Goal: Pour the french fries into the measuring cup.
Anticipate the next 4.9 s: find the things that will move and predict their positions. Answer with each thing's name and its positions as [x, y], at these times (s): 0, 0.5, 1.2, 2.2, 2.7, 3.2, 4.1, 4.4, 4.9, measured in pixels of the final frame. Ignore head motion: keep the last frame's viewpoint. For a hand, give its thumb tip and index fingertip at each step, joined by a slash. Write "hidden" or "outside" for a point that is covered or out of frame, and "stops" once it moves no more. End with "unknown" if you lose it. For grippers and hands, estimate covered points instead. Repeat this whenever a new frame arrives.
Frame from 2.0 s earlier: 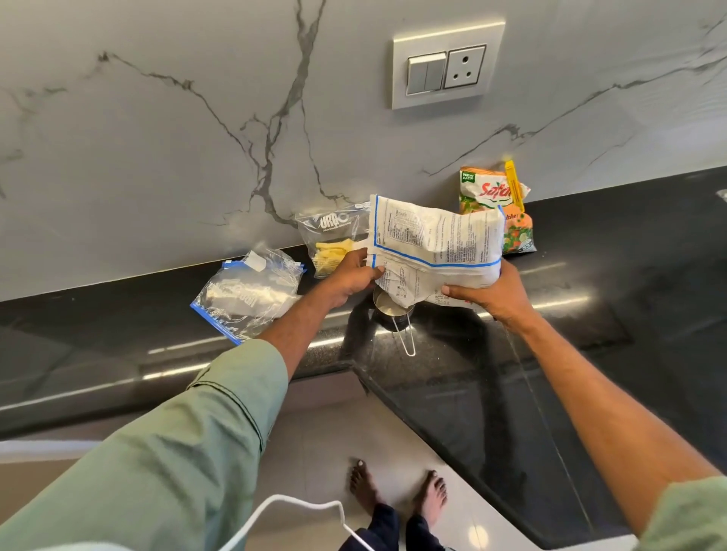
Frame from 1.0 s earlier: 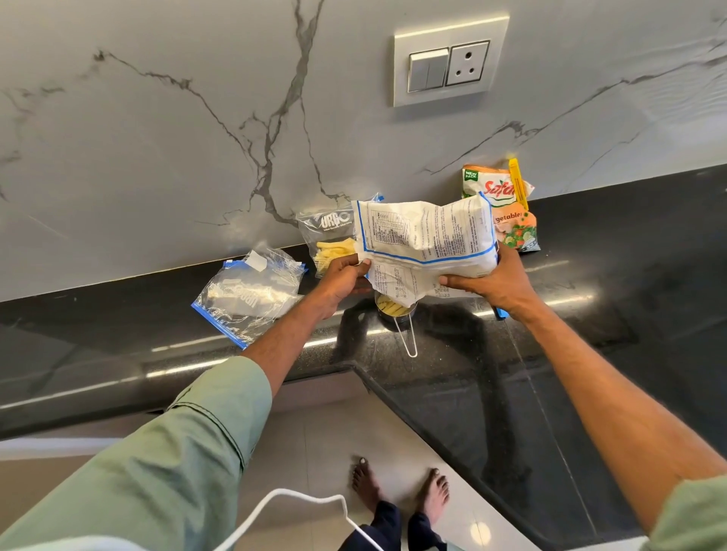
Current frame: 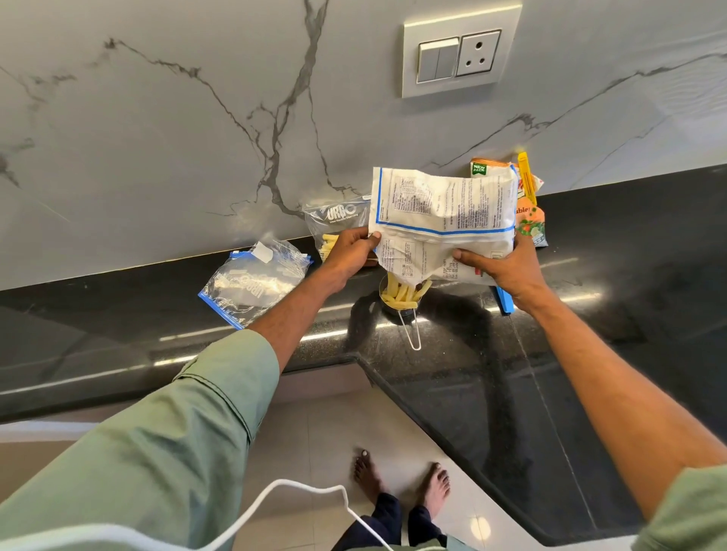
white Amul french fries packet: [443, 224] [441, 228] [439, 222] [464, 223] [472, 227] [467, 233] [480, 218] stops
steel measuring cup with wire handle: [400, 302] [400, 302] [400, 302] [400, 302] [400, 302] [400, 302] [399, 288] stops
clear zip bag with blue seal: [252, 285] [252, 285] [252, 285] [252, 285] [252, 285] [252, 285] [248, 282] [247, 279] [311, 299]
left hand: [376, 236]/[387, 234] [377, 243]/[385, 241] [373, 239]/[384, 235] [411, 201]/[415, 204] [440, 188]/[442, 191] [471, 186]/[469, 194] [318, 275]/[276, 257] [288, 259]/[282, 245] [331, 298]/[316, 279]
right hand: [461, 254]/[475, 227] [461, 255]/[476, 226] [460, 245]/[480, 218] [493, 237]/[489, 231] [503, 234]/[477, 242] [494, 270]/[488, 288] [407, 313]/[404, 321] [412, 312]/[411, 321] [411, 307]/[403, 319]

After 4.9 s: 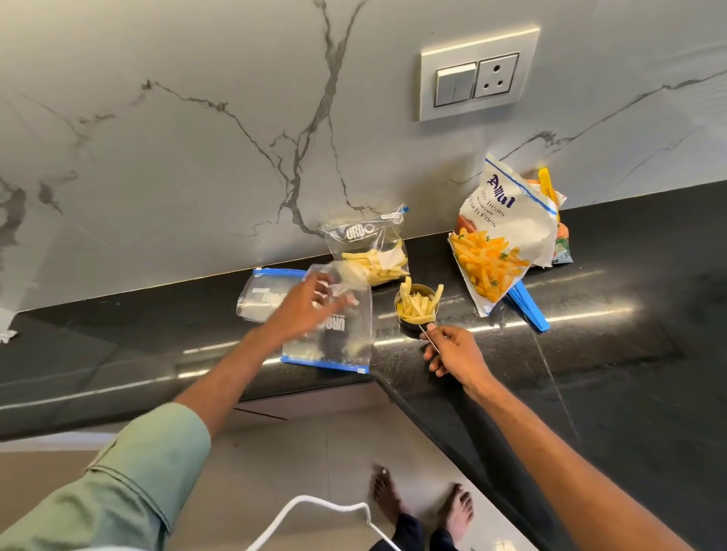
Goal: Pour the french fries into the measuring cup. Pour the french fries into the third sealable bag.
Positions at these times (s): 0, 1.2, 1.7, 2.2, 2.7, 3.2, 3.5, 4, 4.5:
clear zip bag with blue seal: [332, 322] [391, 351] [408, 333] [399, 352] [385, 359] [392, 329] [377, 350] [392, 340] [398, 365]
left hand: [351, 318]/[336, 299] [402, 291]/[403, 302] [385, 308]/[388, 301] [401, 302]/[394, 287] [388, 304]/[393, 284] [381, 330]/[382, 300] [363, 351]/[365, 311] [370, 323]/[380, 312] [394, 337]/[380, 316]
right hand: [431, 327]/[423, 339] [403, 304]/[408, 299] [438, 305]/[429, 318] [414, 326]/[400, 316] [389, 329]/[380, 312] [374, 351]/[376, 323] [366, 370]/[364, 336] [389, 347]/[388, 328] [407, 327]/[417, 305]

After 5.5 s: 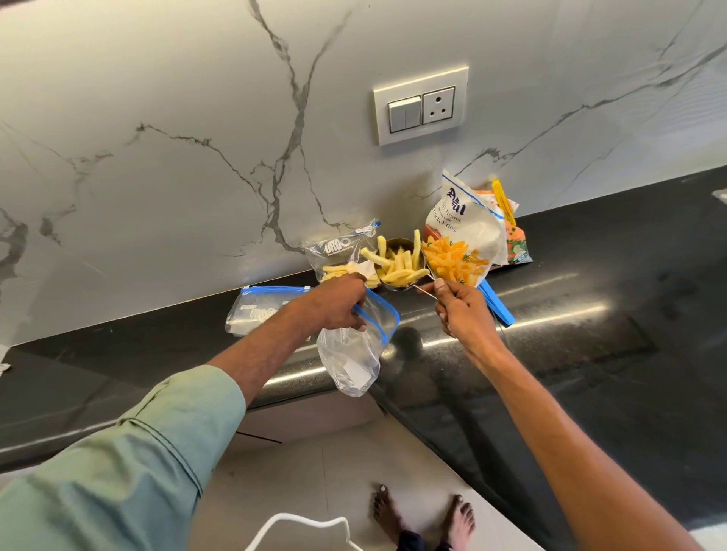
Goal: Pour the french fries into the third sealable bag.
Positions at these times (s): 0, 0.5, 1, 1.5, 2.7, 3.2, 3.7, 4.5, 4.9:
steel measuring cup with wire handle: [399, 264] [395, 290] [399, 294] [407, 298] [405, 289] [405, 287] [426, 292] [417, 321] [417, 321]
clear zip bag with blue seal: [354, 347] [367, 341] [364, 345] [369, 338] [400, 322] [395, 322] [366, 305] [388, 303] [377, 302]
left hand: [365, 326]/[357, 308] [373, 321]/[374, 304] [374, 318]/[376, 309] [377, 317]/[383, 305] [393, 320]/[385, 308] [386, 322]/[372, 310] [355, 318]/[337, 308] [413, 316]/[397, 293] [442, 296]/[420, 270]
right hand: [440, 280]/[422, 289] [436, 305]/[417, 319] [437, 303]/[424, 317] [439, 297]/[432, 313] [448, 298]/[431, 292] [457, 302]/[444, 292] [460, 324]/[445, 321] [450, 287]/[493, 269] [456, 268]/[477, 260]

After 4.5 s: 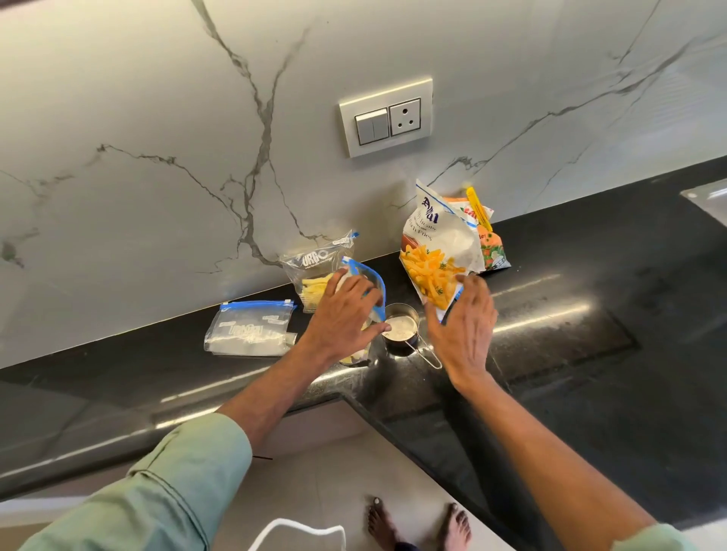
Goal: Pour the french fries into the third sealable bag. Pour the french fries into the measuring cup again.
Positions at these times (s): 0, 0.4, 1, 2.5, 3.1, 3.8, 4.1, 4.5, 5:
white Amul french fries packet: [441, 247] [433, 250] [416, 252] [437, 274] [418, 278] [419, 268] stops
clear zip bag with blue seal: [360, 318] [348, 318] [336, 330] stops
left hand: [391, 328]/[375, 305] [420, 306]/[397, 281] [407, 222]/[403, 242] [391, 299]/[388, 283] [367, 307]/[366, 304] [368, 304]/[369, 302] [369, 303]/[371, 300] stops
right hand: [428, 297]/[470, 277] [434, 277]/[455, 268] [453, 283]/[452, 282] [446, 320]/[460, 297] [443, 306]/[453, 290] [451, 290]/[456, 278] [452, 287]/[454, 280] stops

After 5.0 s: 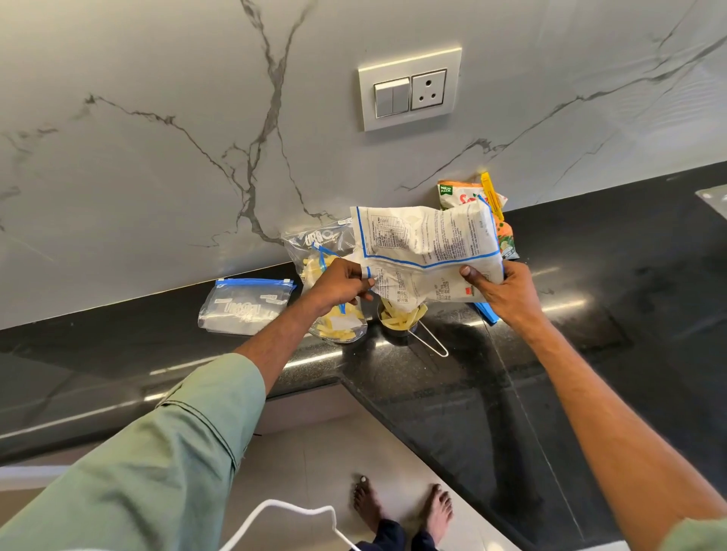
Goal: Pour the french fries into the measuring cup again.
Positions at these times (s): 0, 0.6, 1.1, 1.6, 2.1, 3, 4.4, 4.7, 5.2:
white Amul french fries packet: [429, 253] [461, 240] [452, 232] [428, 233] stops
steel measuring cup with wire handle: [399, 320] [399, 320] [399, 320] [399, 320] [402, 315] [328, 256] [313, 278] [322, 271] [323, 268]
clear zip bag with blue seal: [337, 315] [337, 315] [337, 315] [337, 315] [337, 315] [331, 315] [313, 328] stops
left hand: [373, 283]/[375, 280] [398, 250]/[399, 247] [411, 197]/[411, 197] [417, 195]/[423, 196] [386, 243]/[378, 229] [314, 269]/[296, 263] [304, 285]/[306, 285] [308, 279]/[310, 278] [310, 278]/[312, 274]
right hand: [466, 272]/[468, 264] [497, 255]/[491, 260] [495, 248]/[466, 258] [453, 293]/[447, 311] [424, 324]/[417, 336] [362, 267]/[350, 281] [345, 271]/[339, 295] [361, 267]/[348, 285] [337, 277]/[336, 285]

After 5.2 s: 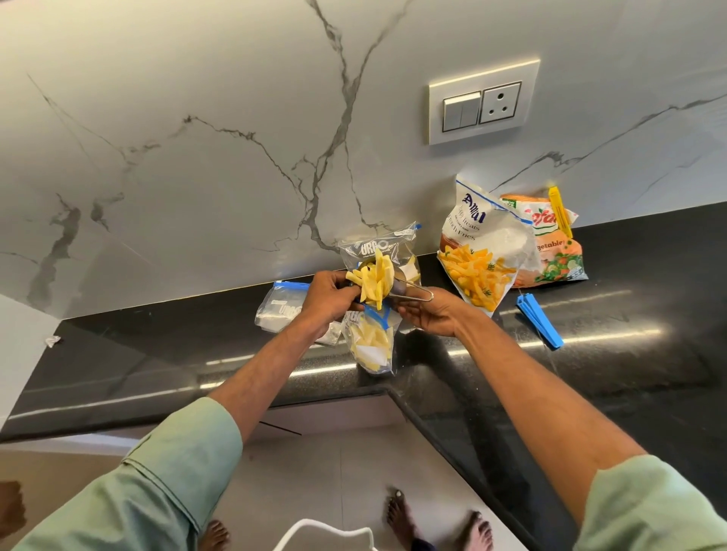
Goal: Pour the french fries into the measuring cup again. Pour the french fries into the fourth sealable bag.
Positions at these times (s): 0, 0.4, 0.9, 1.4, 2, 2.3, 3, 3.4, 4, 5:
steel measuring cup with wire handle: [381, 279] [377, 282] [386, 277] [388, 282] [386, 283] [385, 284] [378, 286] [383, 285] [381, 281] [395, 257]
clear zip bag with blue seal: [370, 335] [370, 337] [383, 330] [385, 327] [387, 327] [386, 328] [385, 324] [388, 323] stops
left hand: [366, 287]/[367, 283] [363, 291]/[364, 284] [369, 290]/[370, 287] [375, 283]/[376, 268] [397, 303]/[382, 306] [391, 308]/[378, 306] [331, 271]/[349, 285] [314, 281]/[329, 284] [321, 299]/[327, 293] [317, 266]/[337, 271]
right hand: [392, 288]/[391, 297] [401, 285]/[396, 289] [412, 276]/[407, 280] [406, 277]/[411, 281] [403, 278]/[405, 279] [404, 278]/[406, 279] [399, 283]/[403, 280] [401, 279]/[400, 273] [405, 270]/[402, 266] [424, 285]/[416, 284]

